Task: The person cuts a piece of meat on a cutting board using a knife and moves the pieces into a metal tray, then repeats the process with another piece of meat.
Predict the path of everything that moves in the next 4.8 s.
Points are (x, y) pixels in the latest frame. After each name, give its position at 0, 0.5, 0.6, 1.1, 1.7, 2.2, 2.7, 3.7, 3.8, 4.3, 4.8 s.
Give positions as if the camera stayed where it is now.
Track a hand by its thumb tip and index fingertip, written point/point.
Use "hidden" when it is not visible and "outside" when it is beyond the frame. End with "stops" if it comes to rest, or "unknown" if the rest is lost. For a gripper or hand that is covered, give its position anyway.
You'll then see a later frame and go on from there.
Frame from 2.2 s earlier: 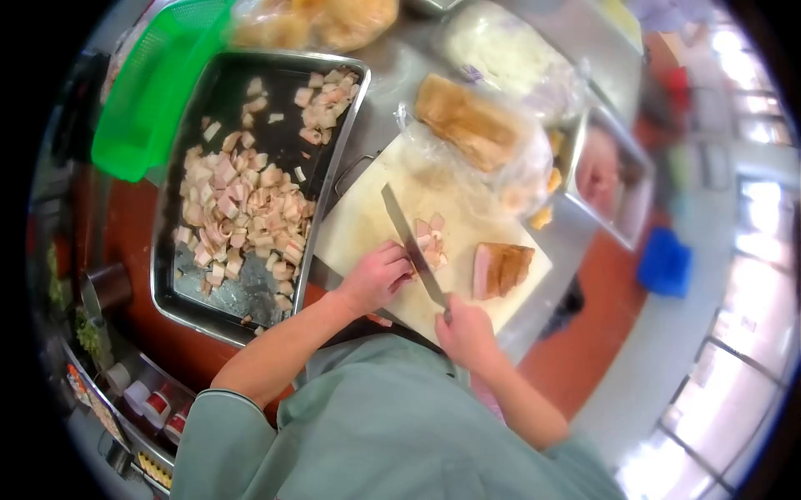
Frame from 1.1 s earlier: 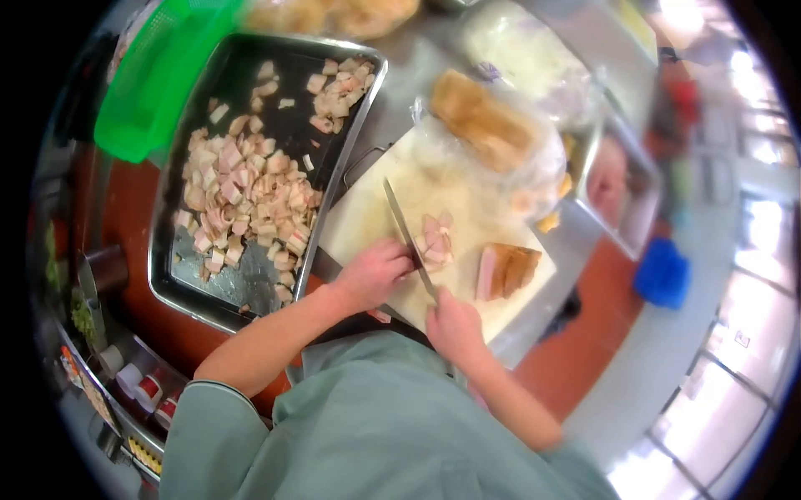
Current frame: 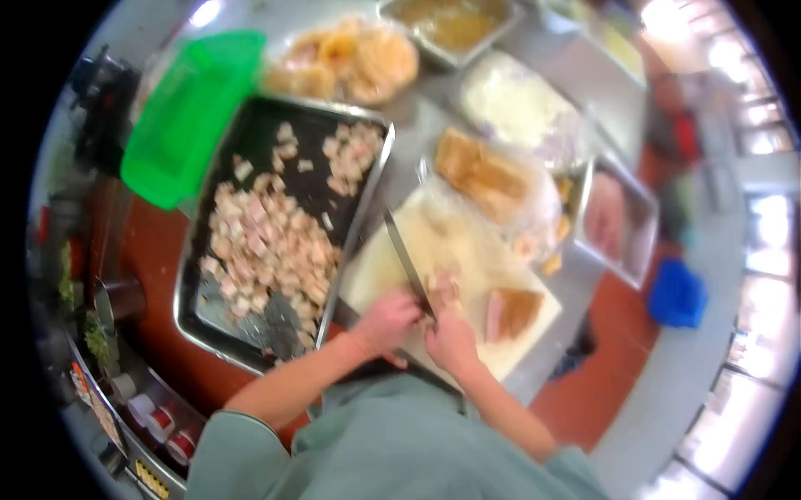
steel cleaver knife: (408, 264) (446, 278) (447, 275) (443, 296) (431, 281) (423, 263) (419, 257) (424, 280) (426, 290) (420, 280) (415, 276)
left hand: (415, 326)/(419, 319) (432, 317)/(436, 308) (435, 317)/(440, 308) (430, 321)/(438, 311) (428, 316)/(434, 308) (426, 317)/(432, 310) (427, 317)/(429, 309) (423, 316)/(426, 312) (423, 317)/(427, 311) (423, 318)/(427, 311) (416, 318)/(424, 311)
right hand: (431, 331)/(434, 302) (456, 339)/(463, 331) (457, 338)/(463, 331) (460, 359)/(465, 348) (450, 345)/(456, 335) (443, 332)/(450, 326) (438, 318)/(446, 312) (447, 346)/(451, 336) (446, 350)/(451, 340) (439, 343)/(444, 333) (436, 339)/(442, 330)

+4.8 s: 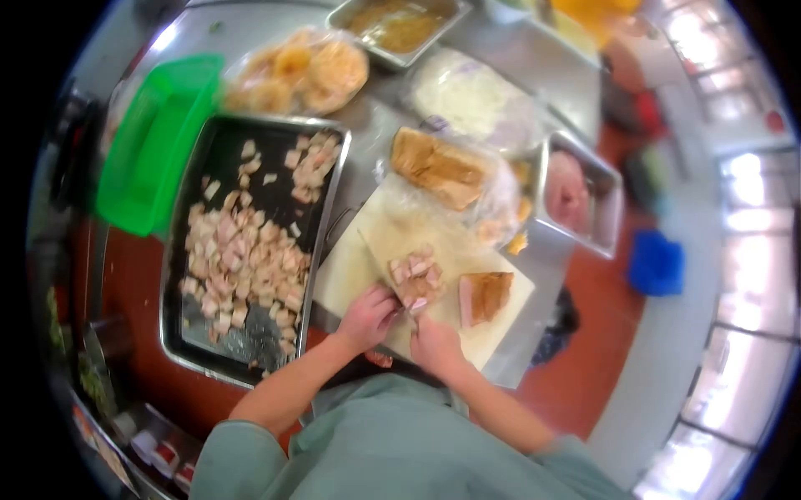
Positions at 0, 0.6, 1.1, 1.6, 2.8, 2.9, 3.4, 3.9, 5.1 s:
steel cleaver knife: (386, 275) (383, 264) (387, 271) (389, 272) (377, 271) (378, 272) (401, 277) (392, 321) (411, 280)
bunch of small pork slices: (417, 278) (417, 278) (417, 278) (417, 278) (417, 278) (417, 278) (417, 278) (425, 283) (406, 259)
left hand: (392, 314)/(398, 307) (394, 309)/(394, 303) (391, 312)/(391, 306) (390, 313)/(389, 306) (390, 310)/(390, 304) (390, 307)/(390, 301) (375, 300)/(372, 291) (408, 278)/(398, 274) (419, 273)/(414, 241)
right hand: (414, 333)/(419, 324) (410, 320)/(414, 307) (414, 327)/(419, 314) (414, 328)/(418, 317) (407, 323)/(408, 315) (409, 325)/(409, 313) (437, 338)/(438, 319) (431, 364)/(435, 350) (397, 331)/(402, 332)

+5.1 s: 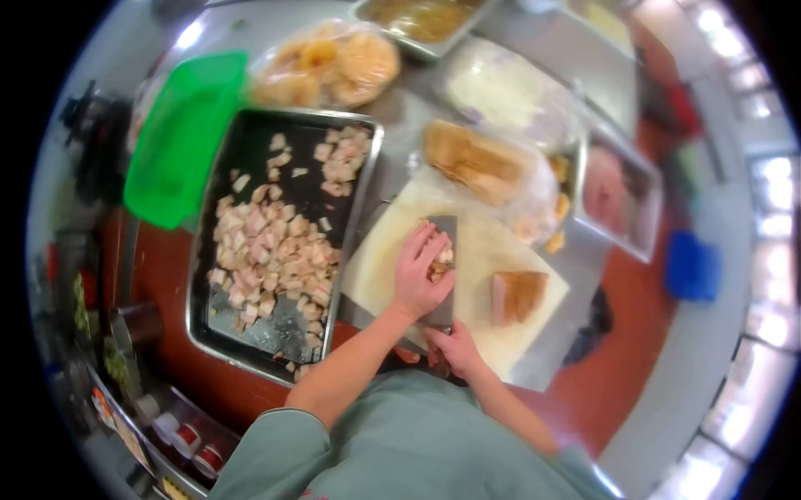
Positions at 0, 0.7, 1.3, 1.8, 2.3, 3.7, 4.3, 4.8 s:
steel cleaver knife: (443, 278) (364, 262) (580, 332) (552, 316) (476, 277) (429, 256) (425, 253) (461, 290)
bunch of small pork slices: (438, 256) (247, 264) hidden hidden hidden hidden hidden hidden
brown-skinned pork chunk: (518, 296) (518, 296) (520, 292) (462, 301) (438, 287) (447, 282) (446, 282) (427, 288)
left hand: (451, 271)/(446, 237) (245, 273)/(235, 265) (515, 299)/(506, 272) (459, 300)/(459, 268) (423, 300)/(415, 271) (441, 303)/(442, 276) (441, 302)/(441, 274) (415, 306)/(409, 279)
right hand: (426, 330)/(431, 330) (384, 331)/(383, 320) (547, 372)/(540, 372) (533, 367)/(528, 365) (495, 344)/(500, 341) (459, 315)/(464, 309) (457, 311)/(460, 308) (481, 350)/(484, 349)

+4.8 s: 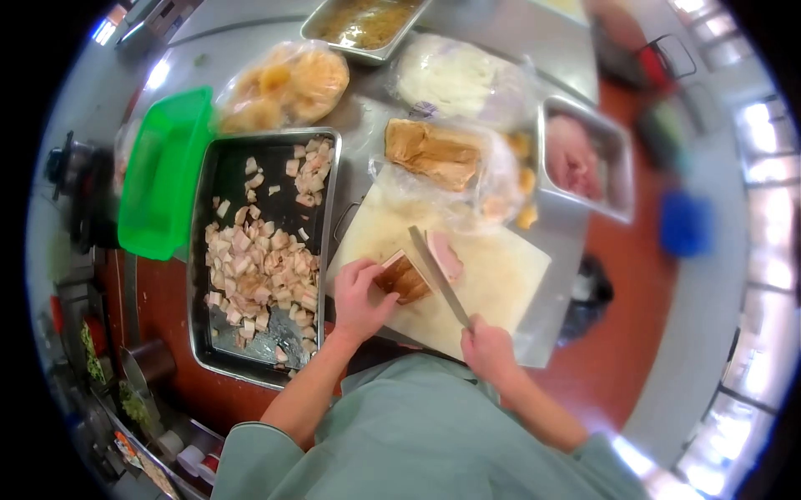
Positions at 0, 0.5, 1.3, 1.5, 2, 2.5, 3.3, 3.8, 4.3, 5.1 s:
steel cleaver knife: (438, 276) (404, 275) (403, 273) (389, 255) (417, 258) (397, 287) (385, 272) (378, 268) (396, 286) (488, 252)
brown-skinned pork chunk: (402, 279) (406, 279) (408, 280) (403, 278) (397, 282) (392, 283) (388, 285) (388, 288) (389, 291) (409, 283)
thick pink pork strip: (444, 255) (445, 254) (445, 254) (445, 254) (445, 254) (445, 254) (445, 254) (445, 254) (445, 254) (479, 226)
thick pink pork strip: hidden hidden hidden hidden (432, 268) (428, 267) (428, 267) (428, 267) (428, 267) (464, 242)
thick pink pork strip: hidden hidden hidden hidden hidden hidden hidden (407, 279) (407, 279) (475, 277)
left hand: (394, 297)/(383, 272) (407, 295)/(404, 271) (408, 294)/(402, 274) (406, 292)/(400, 270) (400, 298)/(392, 279) (392, 295)/(385, 281) (392, 298)/(387, 282) (390, 297)/(385, 272) (394, 298)/(384, 271) (417, 294)/(404, 271)
right hand: (466, 332)/(469, 331) (445, 330)/(450, 327) (440, 321)/(442, 317) (432, 309)/(435, 305) (441, 308)/(446, 305) (434, 337)/(442, 335) (423, 324)/(428, 320) (416, 310)/(422, 314) (414, 331)/(419, 323) (485, 311)/(490, 307)

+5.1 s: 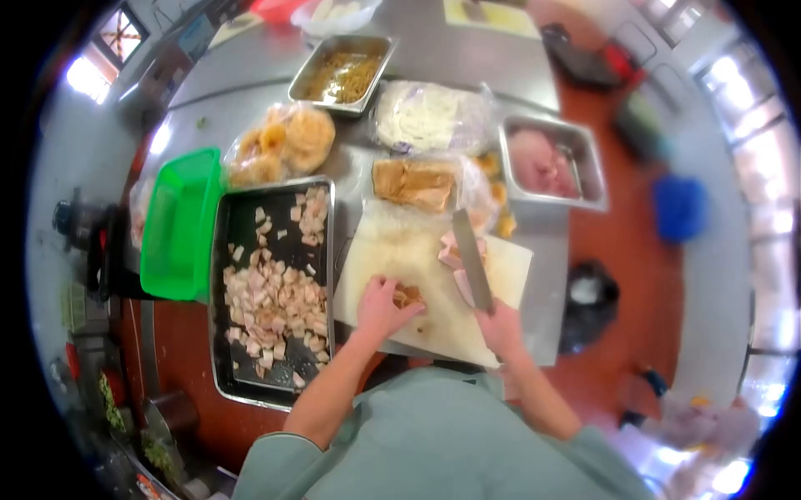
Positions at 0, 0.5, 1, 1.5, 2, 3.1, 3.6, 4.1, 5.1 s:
steel cleaver knife: (472, 260) (437, 286) (438, 286) (439, 287) (440, 287) (415, 289) (411, 286) (408, 280) (407, 287)
left hand: (414, 305)/(400, 287) (406, 312)/(385, 286) (394, 308)/(396, 294) (404, 304)/(388, 299) (393, 302)/(376, 295) (412, 303)/(416, 291) (411, 305)/(413, 296) (409, 306)/(412, 295) (407, 306)/(407, 291)
right hand: (477, 313)/(483, 309) (454, 334)/(465, 333) (456, 333)/(466, 330) (456, 332)/(466, 329) (456, 333)/(467, 329) (451, 330)/(458, 327) (448, 328)/(457, 326) (445, 325)/(451, 320) (441, 331)/(449, 325)

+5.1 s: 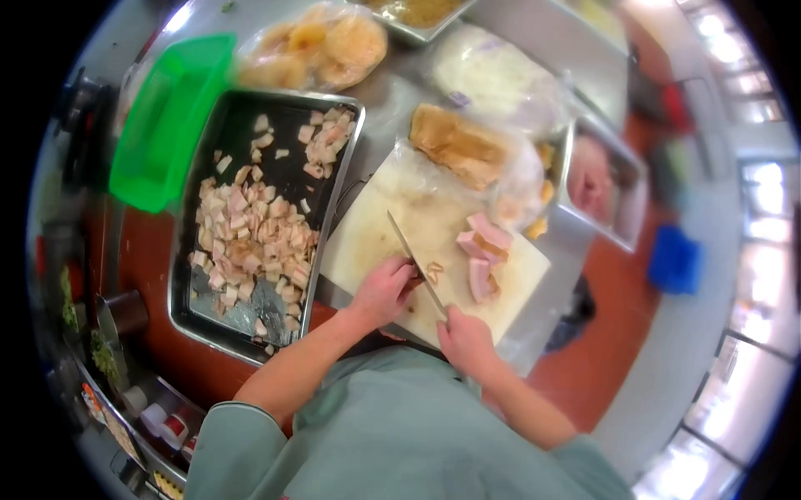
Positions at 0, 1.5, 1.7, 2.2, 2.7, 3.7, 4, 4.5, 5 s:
steel cleaver knife: (416, 262) (396, 229) (413, 264) (409, 267) (406, 266) (389, 247) (404, 268) (404, 272) (397, 264)
left hand: (411, 287)/(416, 270) (406, 294)/(408, 281) (407, 292)/(408, 279) (396, 292)/(405, 278) stops
right hand: (439, 325)/(449, 320) (420, 286)/(426, 279) (441, 326)/(447, 318) (441, 328)/(445, 321) (436, 325)/(443, 318) (419, 307)/(426, 297) (434, 328)/(441, 321) (432, 327)/(438, 318) (425, 321)/(431, 310)

